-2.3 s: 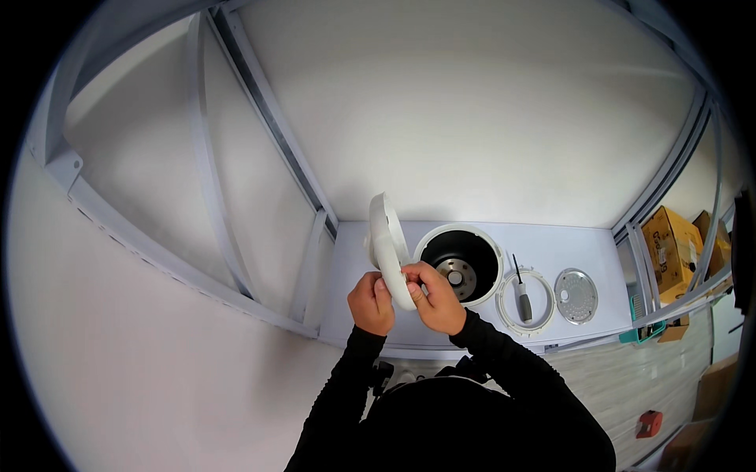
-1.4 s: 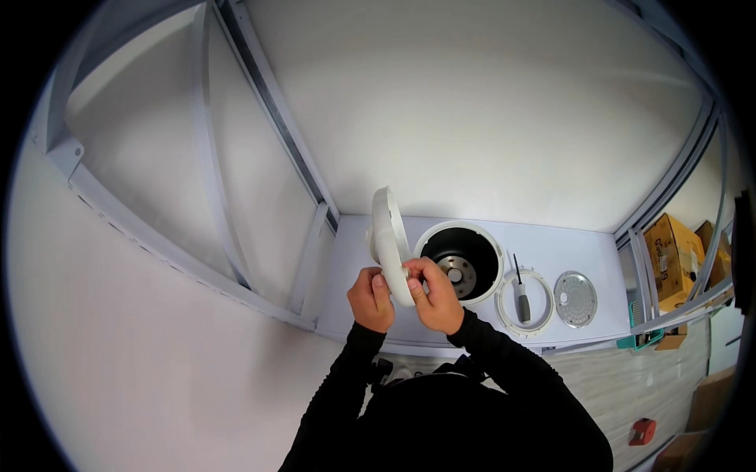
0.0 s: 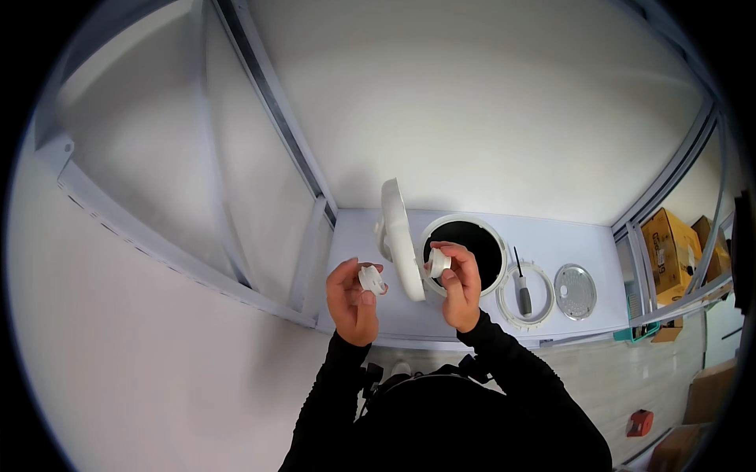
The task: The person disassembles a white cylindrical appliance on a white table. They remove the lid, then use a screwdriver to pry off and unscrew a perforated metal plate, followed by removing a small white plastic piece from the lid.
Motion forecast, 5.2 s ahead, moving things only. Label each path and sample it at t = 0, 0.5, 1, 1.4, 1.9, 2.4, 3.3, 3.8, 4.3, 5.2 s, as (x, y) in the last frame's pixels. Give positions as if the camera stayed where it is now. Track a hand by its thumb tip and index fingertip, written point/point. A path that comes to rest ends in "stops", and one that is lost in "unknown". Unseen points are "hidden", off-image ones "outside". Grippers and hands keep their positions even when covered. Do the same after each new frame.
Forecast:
white plastic ringed valve piece: (371, 280) (378, 320) (533, 365) (606, 397) (625, 372) (639, 301) (621, 301) (614, 301) (607, 312) (613, 310)
white plastic valve cap: (438, 263) (447, 277) (558, 349) (620, 392) (634, 371) (645, 305) (626, 300) (617, 298) (606, 302) (612, 302)
left hand: (358, 286)/(358, 261) (388, 319)/(395, 304) (523, 342)/(532, 326) (593, 384)/(606, 371) (611, 368)/(618, 356) (624, 308)/(629, 298) (621, 294)/(620, 284) (605, 309)/(599, 297) (595, 319)/(595, 307) (595, 319)/(598, 312)
right hand: (444, 273)/(440, 250) (446, 291)/(456, 259) (529, 351)/(551, 326) (593, 391)/(612, 377) (614, 374)/(627, 363) (628, 314)/(636, 306) (623, 300)/(625, 285) (608, 302)/(608, 292) (598, 306)/(600, 296) (603, 308)/(605, 296)

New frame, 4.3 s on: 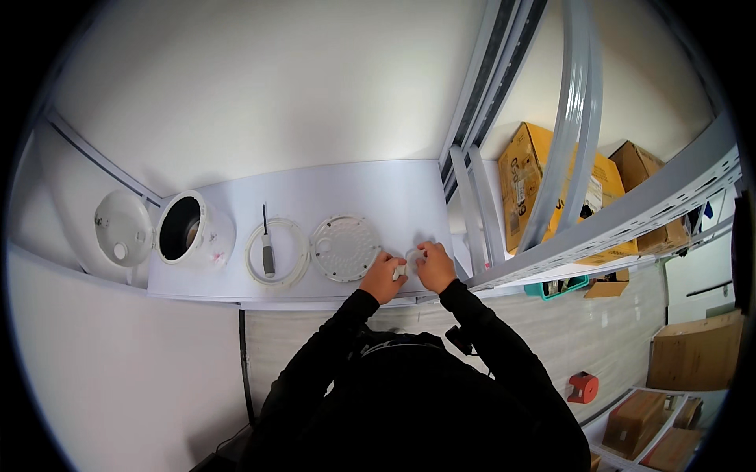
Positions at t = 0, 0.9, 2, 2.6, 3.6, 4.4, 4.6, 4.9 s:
white rice cooker with hinged lid: (193, 230) (193, 230) (193, 230) (193, 230) (193, 230) (189, 228) (188, 234) (191, 246)
gray-handled screwdriver: (267, 244) (267, 244) (267, 244) (267, 244) (279, 234) (239, 218) (210, 223) (188, 232)
white plastic valve cap: (415, 256) (415, 256) (408, 263) (396, 263) stops
left hand: (404, 279)/(404, 263) (400, 279)/(404, 270) (391, 285)/(385, 267) (380, 283)/(372, 267) (207, 273)/(205, 271) (217, 255)/(207, 240) (208, 262)/(202, 254) (191, 277)/(188, 277)
right hand: (418, 262)/(421, 248) (418, 264)/(419, 248) (416, 263)/(419, 247) (403, 262)/(405, 243) (284, 256)/(293, 232) (253, 238)/(256, 215) (230, 242)/(225, 220) (205, 251)/(200, 228)

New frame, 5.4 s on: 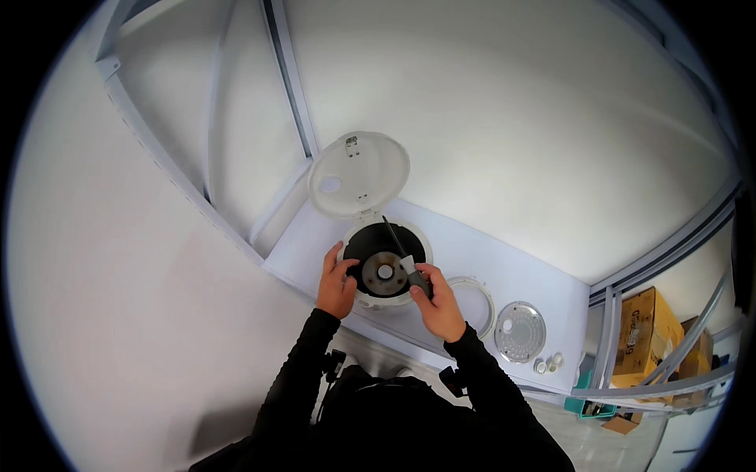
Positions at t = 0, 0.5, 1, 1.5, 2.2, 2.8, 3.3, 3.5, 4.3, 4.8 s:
gray-handled screwdriver: (409, 264) (393, 245) (383, 246) (382, 241) (385, 241) (386, 239) (384, 236) (385, 236) (391, 242) (392, 239)
left hand: (350, 278)/(357, 263) (346, 259)/(349, 247) (385, 258)/(383, 228) (388, 267)/(387, 227) (387, 273)/(390, 229) (384, 275)/(387, 230) (391, 250)/(397, 241) (396, 245)/(403, 240) (393, 258)/(405, 241) (399, 256)/(407, 240)
right hand: (412, 290)/(417, 268) (397, 275)/(407, 255) (390, 273)/(399, 260) (393, 271)/(402, 258) (396, 269)/(404, 255) (389, 271)/(402, 253) (391, 275)/(387, 250) (389, 269)/(396, 245) (395, 274)/(414, 270) (394, 277)/(416, 263)

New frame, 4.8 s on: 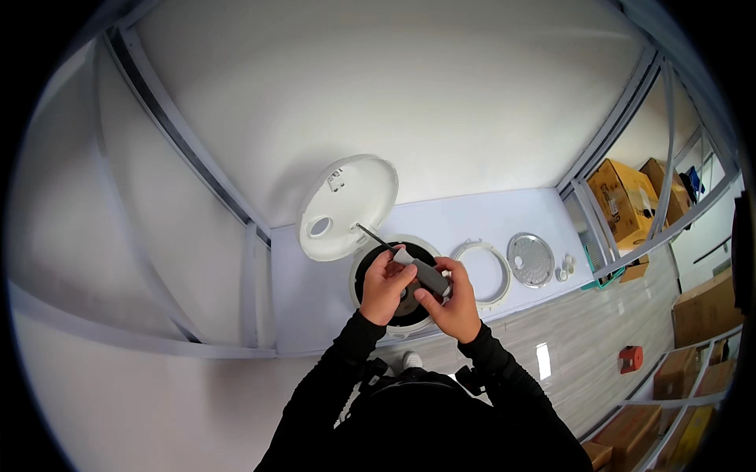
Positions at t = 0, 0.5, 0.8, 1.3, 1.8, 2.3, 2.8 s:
gray-handled screwdriver: (404, 257) (398, 261) (401, 259) (403, 256) (401, 257) (406, 259) (420, 271)
left hand: (412, 267)/(405, 248) (404, 262)/(397, 249) (401, 268)/(394, 246) (411, 262)/(403, 245) (407, 259)/(402, 250) (390, 250)/(388, 245) (354, 244)/(362, 239)
right hand: (424, 289)/(435, 265) (419, 292)/(427, 261) (420, 289)/(419, 264) (419, 287)/(426, 255) (418, 288)/(423, 262) (423, 287)/(424, 263) (444, 294)/(442, 271)

